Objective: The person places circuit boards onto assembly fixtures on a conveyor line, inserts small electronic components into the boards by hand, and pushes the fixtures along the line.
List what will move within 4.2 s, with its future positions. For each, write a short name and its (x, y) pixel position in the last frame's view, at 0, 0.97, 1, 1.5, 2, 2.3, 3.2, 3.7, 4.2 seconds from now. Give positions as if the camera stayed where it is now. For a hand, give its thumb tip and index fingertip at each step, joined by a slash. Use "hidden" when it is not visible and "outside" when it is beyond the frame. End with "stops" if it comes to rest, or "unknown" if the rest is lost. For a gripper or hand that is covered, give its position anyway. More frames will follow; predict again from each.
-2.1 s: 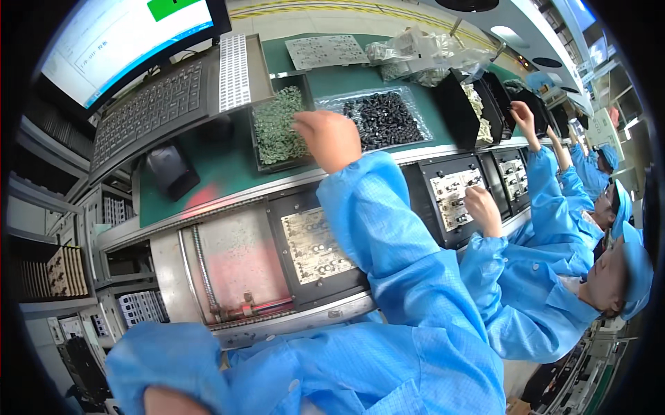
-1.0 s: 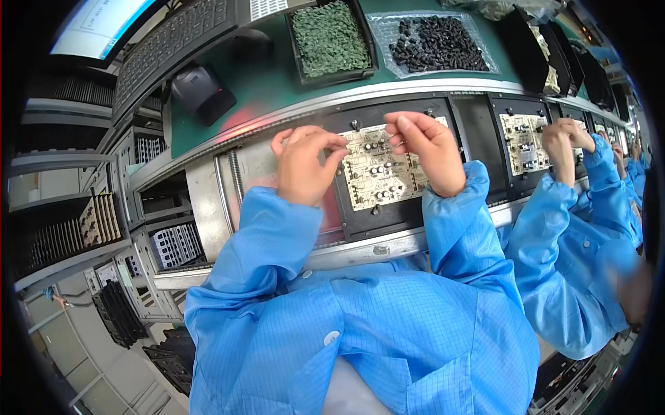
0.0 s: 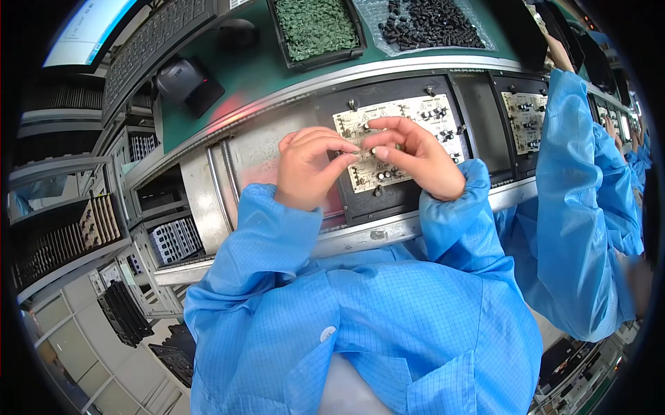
black fixture with cream circuit board: (398, 142) (398, 142) (398, 142) (401, 140) (402, 141) (402, 140) (405, 140) (407, 140) (411, 136)
left hand: (355, 161)/(356, 154) (349, 164)/(357, 155) (348, 164)/(355, 151) (363, 174)/(354, 149) (365, 174)/(355, 146) (366, 176)/(357, 146) (369, 174)/(360, 147) (371, 153)/(342, 132) (350, 141)/(330, 132)
right hand: (380, 152)/(369, 126) (389, 161)/(387, 151) (388, 165)/(386, 156) (383, 184)/(384, 177) (380, 184)/(382, 176) (378, 183)/(378, 178) (383, 179)/(384, 175) (386, 179)/(386, 175) (361, 206)/(361, 195)

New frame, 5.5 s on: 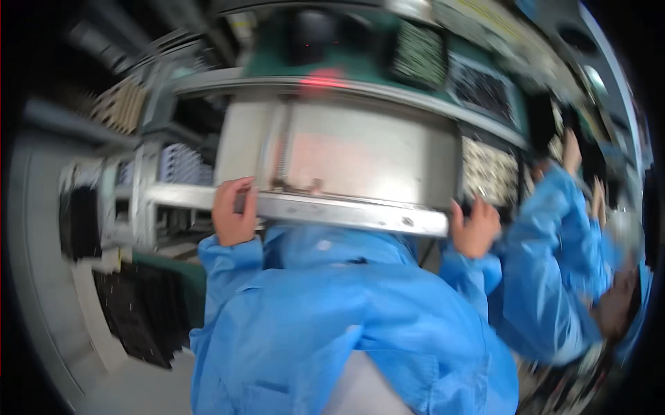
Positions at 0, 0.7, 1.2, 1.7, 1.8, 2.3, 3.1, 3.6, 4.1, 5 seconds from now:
black fixture with cream circuit board: (488, 174) (520, 193) (520, 193) (520, 193) (520, 193) (520, 193) (520, 193) hidden hidden hidden
black slotted fixture: (127, 311) (129, 339) (279, 155) (346, 144) (345, 145) (354, 161) stops
stack of black fixtures: hidden outside outside outside outside outside outside (231, 411) (229, 412) (222, 413)
left hand: (247, 192)/(246, 182) (162, 313)/(130, 310) (310, 215)/(343, 190) (282, 160)/(261, 133) (277, 170)/(266, 145) unknown
right hand: (457, 204)/(477, 192) (398, 186)/(397, 169) (381, 181)/(376, 146) (394, 180)/(399, 150) (392, 186)/(398, 154) (363, 224)/(350, 212) (375, 202)/(365, 198) (307, 272)/(293, 278) (333, 257)/(322, 259) (331, 258)/(321, 258)

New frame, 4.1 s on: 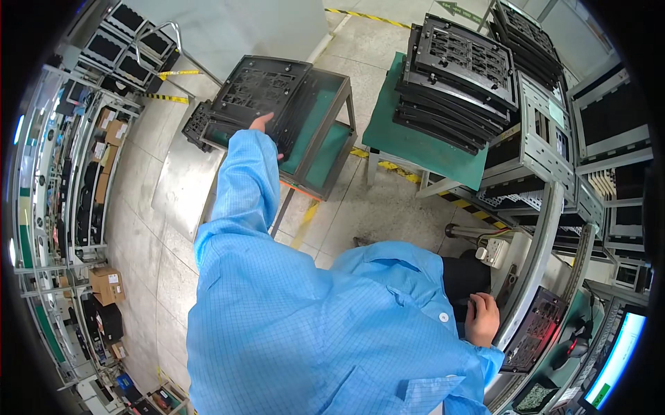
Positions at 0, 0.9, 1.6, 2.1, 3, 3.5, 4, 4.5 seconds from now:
stack of black fixtures: (262, 95) (271, 87) (323, 171) (439, 63) (487, 51) stops
small stack of black fixtures: hidden hidden (286, 102) (286, 102) (276, 117) (276, 108) (309, 151) (392, 105)
left hand: (271, 113)/(277, 126) (287, 102)/(294, 114) (286, 208)/(308, 206) (398, 112)/(411, 112) (270, 142)/(260, 146) (272, 117)/(278, 128) (297, 171)/(306, 167) (360, 191)/(372, 169)
right hand: (472, 305)/(475, 297) (466, 300)/(469, 293) (344, 203)/(358, 187) (479, 118)/(480, 96) (526, 176)/(535, 167) (502, 246)/(511, 238) (383, 200)/(393, 187) (412, 171)/(440, 124)

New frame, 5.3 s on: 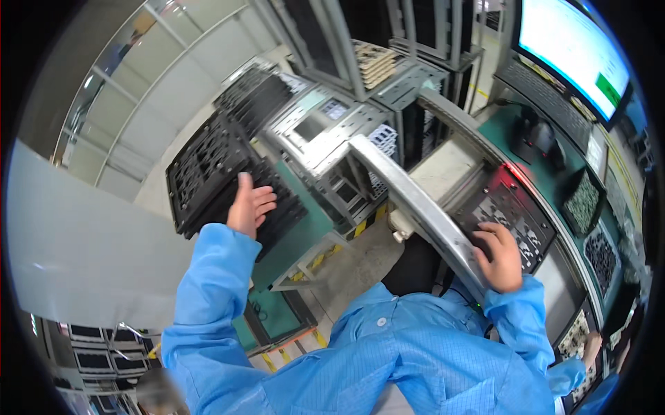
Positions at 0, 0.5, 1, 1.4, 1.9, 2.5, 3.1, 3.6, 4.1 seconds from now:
black slotted fixture: (506, 223) (502, 225) (512, 233) (508, 244) stops
cream circuit board panel: (372, 54) (327, 51) (412, 78) (517, 168) (529, 182) (526, 217) (517, 236) (518, 245) (518, 245)
left hand: (250, 176)/(273, 186) (335, 77)/(335, 79) (376, 92)/(375, 93) (498, 225)/(497, 198) (497, 253)/(505, 245) (481, 223)/(488, 217) (480, 242)/(491, 230) (488, 211)/(501, 198) (483, 204)/(492, 187)
right hand: (477, 251)/(479, 236) (503, 265)/(505, 261) (514, 261)/(516, 256) (520, 230)/(527, 211) (547, 223)/(546, 210) (546, 259)/(552, 245) (529, 281)/(539, 266) (514, 283)/(520, 283) (537, 274)/(541, 269)

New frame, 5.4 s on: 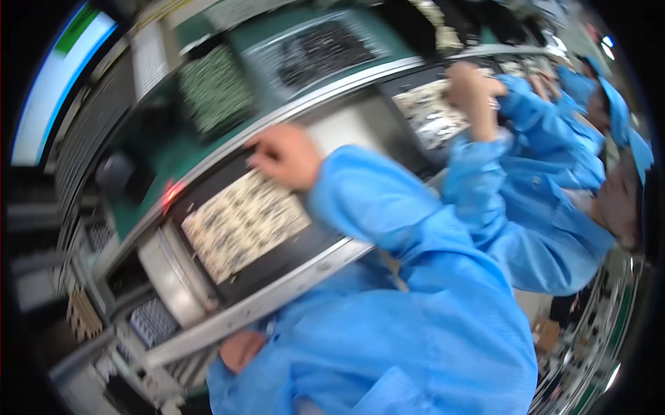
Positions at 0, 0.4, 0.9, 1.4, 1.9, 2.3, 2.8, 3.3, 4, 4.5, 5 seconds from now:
left hand: (256, 347)/(257, 339) (279, 313)/(277, 300) (267, 261)/(268, 247) (254, 306)/(250, 292) (190, 79)/(195, 63) (195, 80)/(193, 69) (197, 67)/(198, 62) (198, 110)/(203, 104) (227, 210)/(225, 202) (221, 214)/(221, 205) (227, 211)/(228, 205)
right hand: (246, 167)/(242, 152) (245, 150)/(246, 140) (260, 166)/(259, 154) (252, 143)/(254, 141) (242, 161)/(246, 161) (212, 152)/(214, 147) (213, 86)/(216, 87) (221, 79)/(223, 76) (274, 132)/(262, 135) (313, 141)/(313, 137) (342, 176)/(337, 173)

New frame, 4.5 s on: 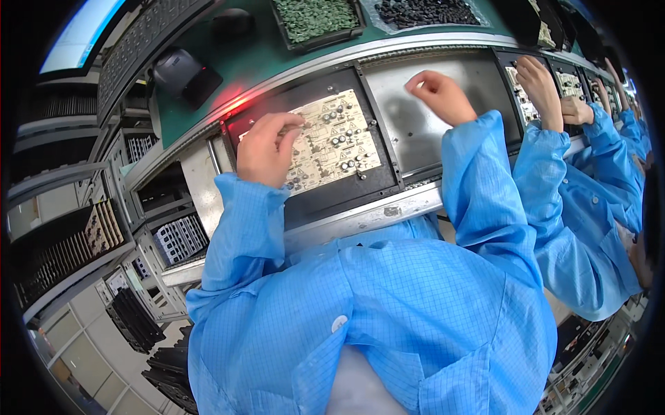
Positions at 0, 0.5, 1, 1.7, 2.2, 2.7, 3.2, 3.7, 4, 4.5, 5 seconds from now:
left hand: (299, 131)/(301, 122) (304, 130)/(307, 125) (302, 135)/(308, 119) (295, 145)/(298, 134) (320, 151)/(321, 144) (320, 149)/(324, 144) (309, 160)/(310, 153) (262, 146)/(260, 139) (257, 147)/(255, 140) (326, 124)/(328, 114) (333, 120)/(339, 115)
right hand: (406, 88)/(406, 86) (420, 133)/(417, 129) (364, 121)/(362, 116) (326, 149)/(325, 142) (348, 138)/(348, 130) (352, 153)/(352, 144) (354, 166)/(353, 161) (356, 167)/(355, 164) (356, 167)/(355, 164) (406, 125)/(394, 107) (406, 112)/(396, 92)

